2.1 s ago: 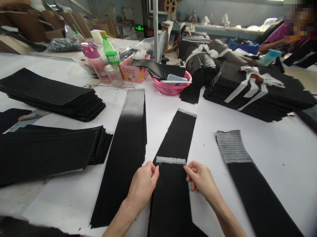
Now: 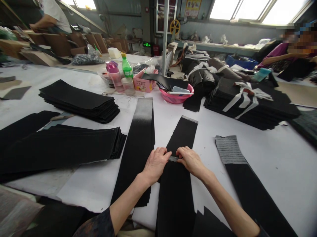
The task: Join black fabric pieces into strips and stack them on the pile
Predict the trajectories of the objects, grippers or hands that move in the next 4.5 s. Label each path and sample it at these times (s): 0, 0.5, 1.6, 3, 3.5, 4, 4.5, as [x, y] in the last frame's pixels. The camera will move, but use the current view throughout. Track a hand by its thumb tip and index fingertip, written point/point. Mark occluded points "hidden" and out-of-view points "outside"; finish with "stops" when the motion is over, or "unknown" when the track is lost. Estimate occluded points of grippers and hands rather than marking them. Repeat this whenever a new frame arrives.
left hand: [166, 159]/[171, 154] [170, 162]/[173, 159] [170, 164]/[176, 159] [172, 166]/[182, 160] [171, 164]/[176, 159] [165, 161]/[167, 162] [163, 163]/[168, 160]
right hand: [179, 159]/[178, 157] [180, 160]/[176, 161] [186, 163]/[179, 162] [194, 165]/[189, 165] [190, 166]/[185, 164] [177, 163]/[170, 158] [179, 162]/[169, 159]

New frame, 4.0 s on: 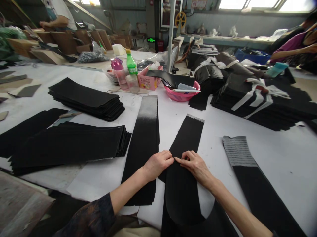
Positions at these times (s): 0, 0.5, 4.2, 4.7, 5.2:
black fabric piece with glued edge: [184, 211] [185, 209] hidden [116, 142] [116, 142]
black fabric strip with grey tip: [188, 137] [188, 137] [183, 151] [186, 158] [189, 167]
black fabric piece with glued edge: [263, 199] [263, 199] [263, 199] [263, 199] [272, 226]
right hand: [183, 163]/[175, 158] [185, 163]/[174, 159] [178, 175]/[172, 166] outside/[198, 233] [251, 174]/[244, 168]

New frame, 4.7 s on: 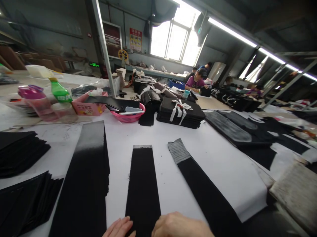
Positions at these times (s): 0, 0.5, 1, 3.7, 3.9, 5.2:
black fabric strip with grey tip: [141, 175] [143, 184] [143, 173] hidden hidden [146, 213]
black fabric piece with glued edge: [206, 194] [203, 193] [200, 184] hidden hidden hidden
right hand: outside [186, 165]/[182, 162] [188, 164]/[185, 164] unknown

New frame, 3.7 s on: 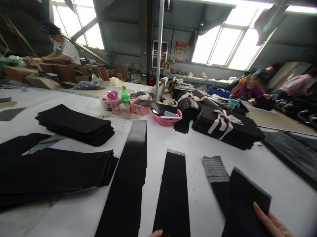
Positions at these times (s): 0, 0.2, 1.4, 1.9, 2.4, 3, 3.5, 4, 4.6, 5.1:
black fabric strip with grey tip: hidden hidden [172, 224] [155, 227] stops
black fabric piece with glued edge: hidden hidden hidden outside [179, 227] [177, 214] [176, 208] stops

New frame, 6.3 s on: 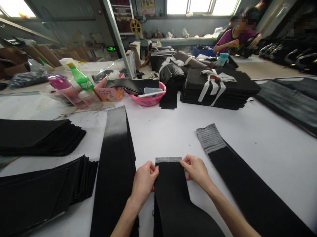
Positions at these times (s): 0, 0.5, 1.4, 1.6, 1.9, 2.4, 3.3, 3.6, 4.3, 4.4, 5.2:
black fabric piece with glued edge: [176, 207] [176, 208] [176, 211] [176, 213] stops
left hand: [158, 167]/[155, 174] [156, 167]/[155, 167] [156, 169]/[160, 161] [155, 169]/[159, 161] [153, 162]/[154, 161] [162, 162]/[165, 159] [165, 163]/[166, 162] [165, 165]/[167, 161] [165, 166]/[170, 159] stops
right hand: [182, 162]/[185, 167] [183, 162]/[185, 166] [183, 170]/[178, 166] [184, 162]/[182, 162] [172, 162]/[170, 159] [171, 162]/[169, 157] [172, 162]/[169, 162] [172, 162]/[169, 162] [176, 162]/[173, 162] [177, 162]/[174, 163] [177, 161]/[176, 160]

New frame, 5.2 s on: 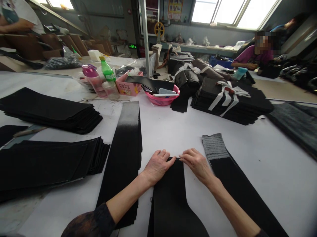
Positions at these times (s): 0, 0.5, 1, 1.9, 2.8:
black fabric piece with glued edge: [172, 204] [172, 201] [171, 201] [171, 197] [172, 200]
left hand: [169, 162]/[175, 157] [162, 157]/[164, 158] [160, 159]/[164, 157] [157, 160]/[163, 155] [157, 161]/[164, 156]
right hand: [181, 159]/[179, 159] [173, 160]/[166, 156] [174, 160]/[165, 156] [176, 158]/[164, 155] [183, 162]/[176, 158]

